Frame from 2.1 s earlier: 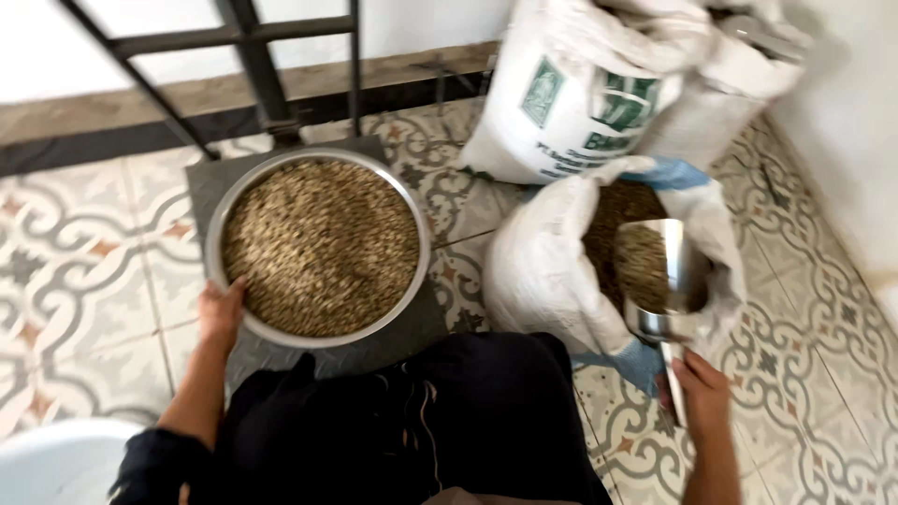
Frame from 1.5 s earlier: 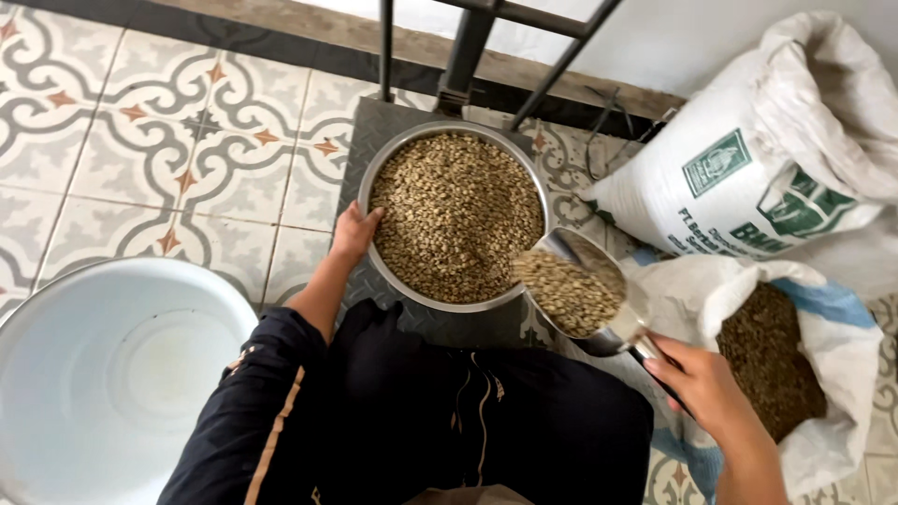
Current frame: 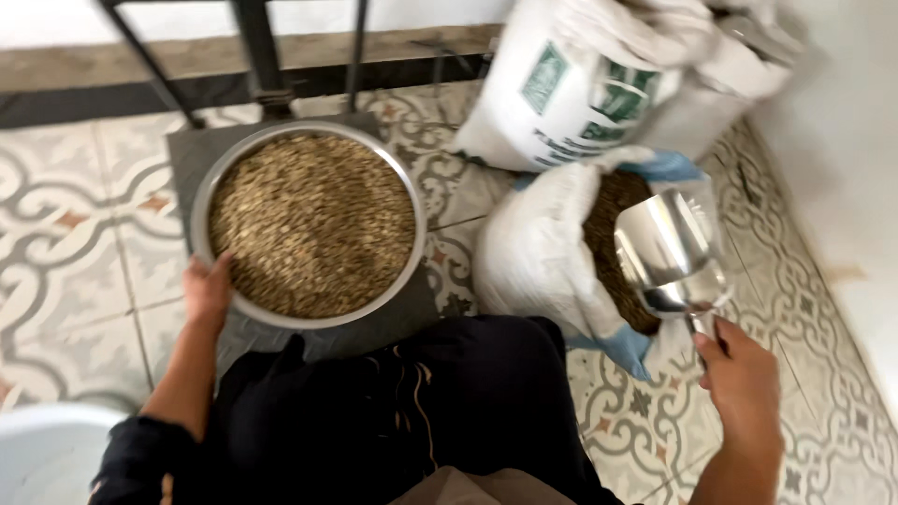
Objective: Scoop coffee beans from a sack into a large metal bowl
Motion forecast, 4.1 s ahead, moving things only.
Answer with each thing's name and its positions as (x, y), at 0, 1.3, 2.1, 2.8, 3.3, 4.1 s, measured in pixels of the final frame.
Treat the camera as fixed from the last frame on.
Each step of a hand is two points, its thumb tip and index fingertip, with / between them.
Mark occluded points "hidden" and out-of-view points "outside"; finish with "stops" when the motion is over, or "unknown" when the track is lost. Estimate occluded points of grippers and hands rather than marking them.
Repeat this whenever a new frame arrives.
metal scoop: (673, 262) (682, 259) (428, 228) (448, 150) (675, 289) (634, 289)
left hand: (233, 251)/(224, 266) (233, 252)/(225, 265) (236, 250)/(227, 253) (237, 253)/(230, 256) (233, 274)/(230, 247) (228, 252)/(217, 271)
right hand: (704, 336)/(709, 314) (689, 338)/(685, 323) (489, 256)/(488, 261) (513, 210)/(517, 175) (722, 341)/(720, 343) (636, 329)/(620, 335)

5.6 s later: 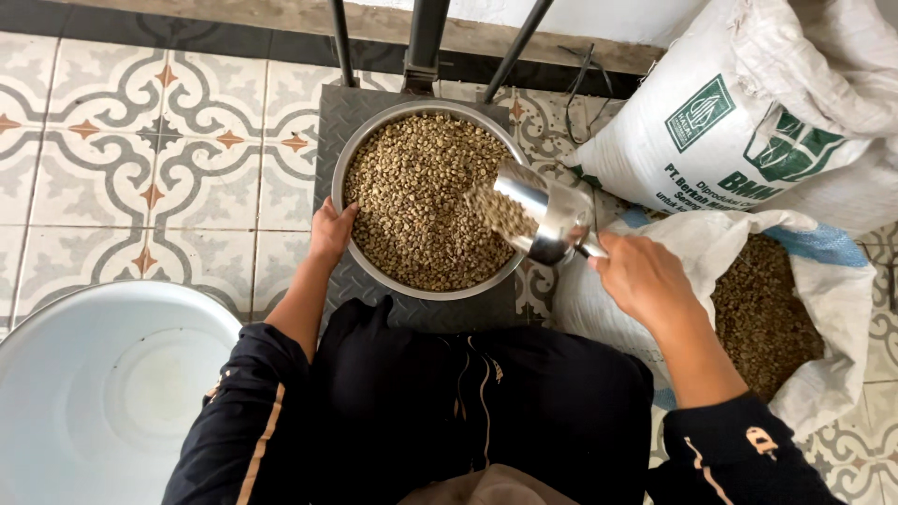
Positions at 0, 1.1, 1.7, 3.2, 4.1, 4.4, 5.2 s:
metal scoop: (544, 217) (756, 378) (745, 348) (651, 175) (745, 355) (748, 346) (559, 250)
right hand: (593, 271)/(593, 252) (773, 437)/(759, 452) (724, 415)/(714, 414) (682, 274)/(704, 233) (736, 403)/(720, 413) (731, 405)/(719, 398) (627, 317)/(616, 291)

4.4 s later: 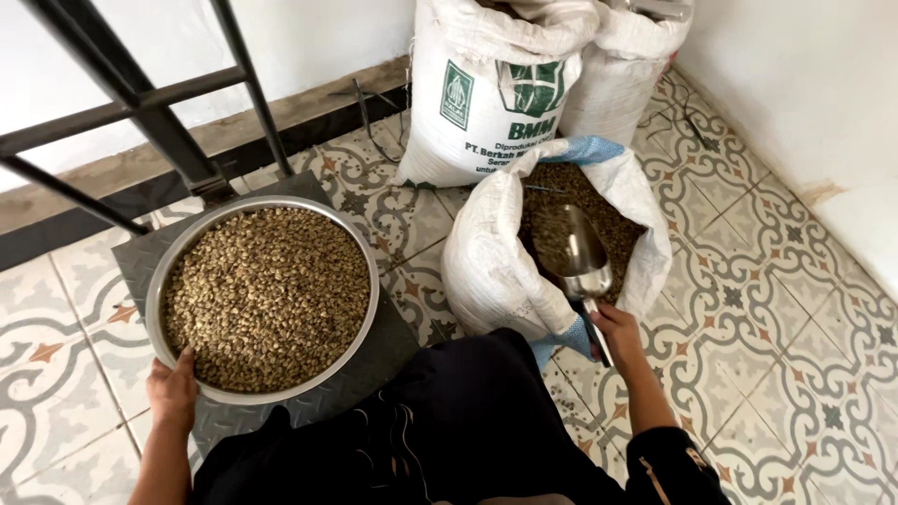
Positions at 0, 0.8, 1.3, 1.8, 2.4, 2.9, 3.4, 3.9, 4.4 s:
metal scoop: (575, 258) (355, 285) (268, 241) (428, 190) (589, 289) (571, 266) (599, 242) (413, 259) (305, 210)
right hand: (590, 314)/(582, 312) (433, 309)/(420, 291) (329, 266)/(331, 237) (484, 267)/(476, 230) (624, 332)/(625, 348) (582, 310)/(576, 317) (618, 309)/(614, 303) (480, 288)/(477, 276) (370, 238)/(369, 211)

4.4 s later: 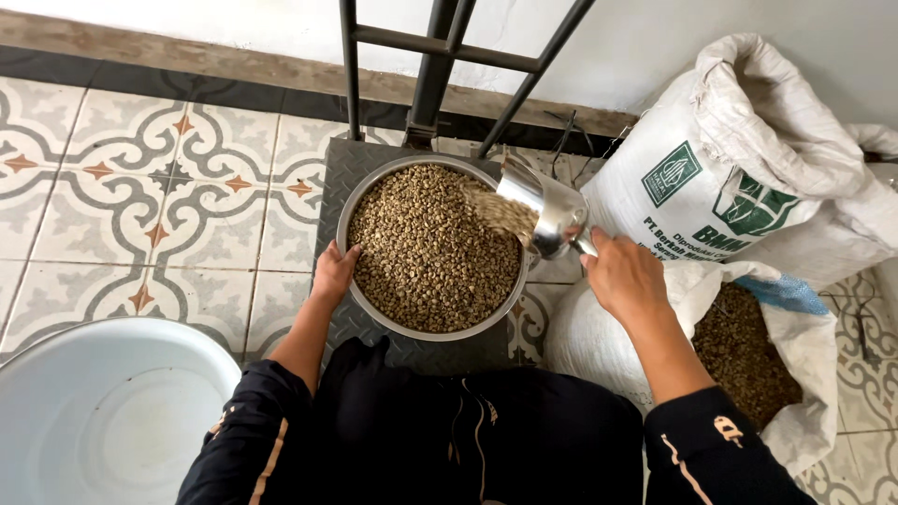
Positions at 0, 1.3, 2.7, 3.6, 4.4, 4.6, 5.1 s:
metal scoop: (542, 209) (718, 403) (497, 243) (775, 381) (720, 390) (760, 393) (642, 318)
left hand: (361, 245)/(351, 251) (350, 251)/(332, 264) (356, 240)/(340, 249) (351, 243)/(336, 257) (348, 242)/(335, 253) (349, 243)/(334, 257) (352, 241)/(339, 247)
right hand: (585, 264)/(590, 241) (712, 455)/(697, 466) (543, 298)/(546, 275) (814, 465)/(823, 463) (712, 450)/(699, 443) (757, 475)/(752, 460) (696, 409)/(693, 373)

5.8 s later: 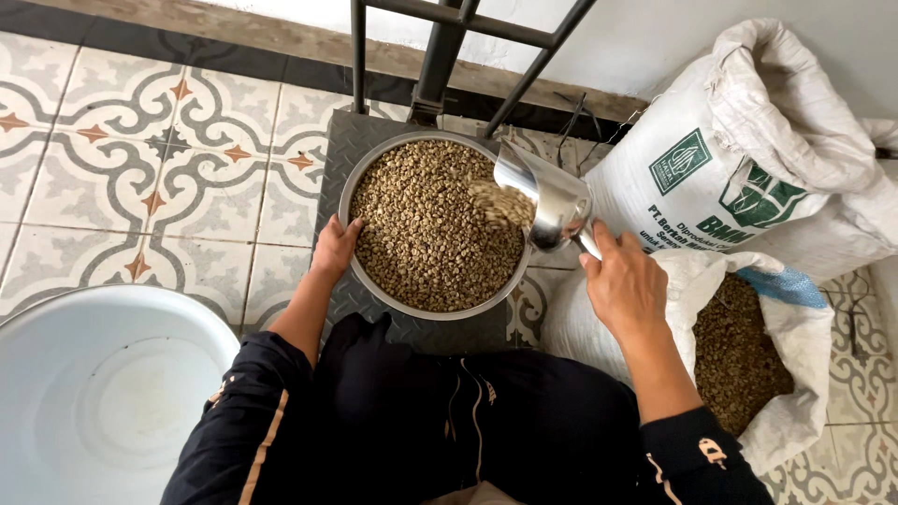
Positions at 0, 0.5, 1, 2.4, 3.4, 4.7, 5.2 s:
metal scoop: (544, 199) (735, 279) (740, 431) (588, 289) (477, 181) (720, 387) (716, 373)
left hand: (360, 218)/(349, 221) (355, 224)/(343, 230) (347, 221)/(329, 240) (352, 213)/(340, 222) (357, 209)/(344, 215) (344, 215)/(331, 227) (342, 212)/(332, 224)
right hand: (585, 262)/(593, 231) (747, 375)/(770, 342) (770, 491)/outside (647, 365)/(643, 338) (529, 230)/(533, 213) (727, 439)/(718, 457) (700, 427)/(694, 425)

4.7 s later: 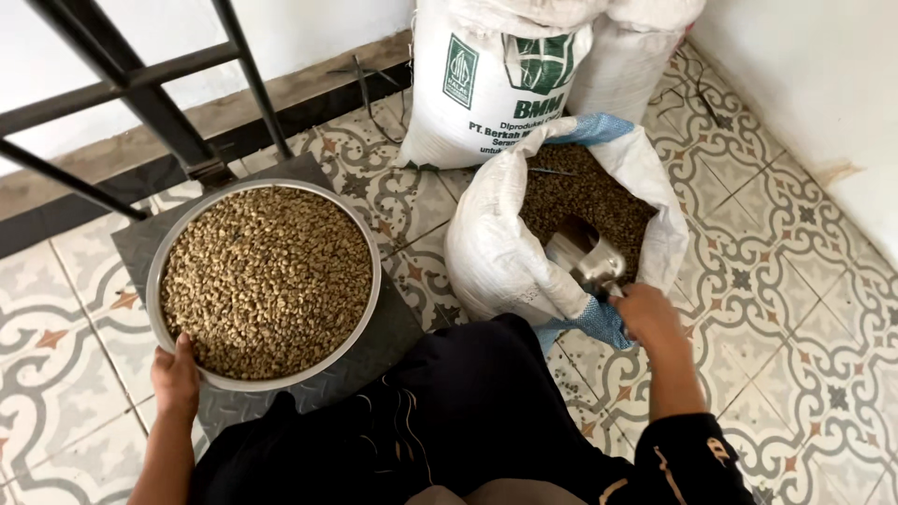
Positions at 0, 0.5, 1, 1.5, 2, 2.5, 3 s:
metal scoop: (586, 257) (589, 239) (537, 200) (346, 253) (318, 190) (578, 231) (561, 237)
left hand: (182, 332)/(183, 349) (183, 328)/(185, 344) (185, 321)/(184, 328) (179, 324)/(182, 335) (177, 324)/(179, 330) (165, 324)/(176, 336) (180, 325)/(179, 337)
right hand: (614, 297)/(617, 315) (602, 293)/(600, 293) (601, 260)/(599, 238) (416, 278)/(411, 252) (390, 213)/(381, 178) (588, 279)/(576, 298) (587, 222)/(606, 235)

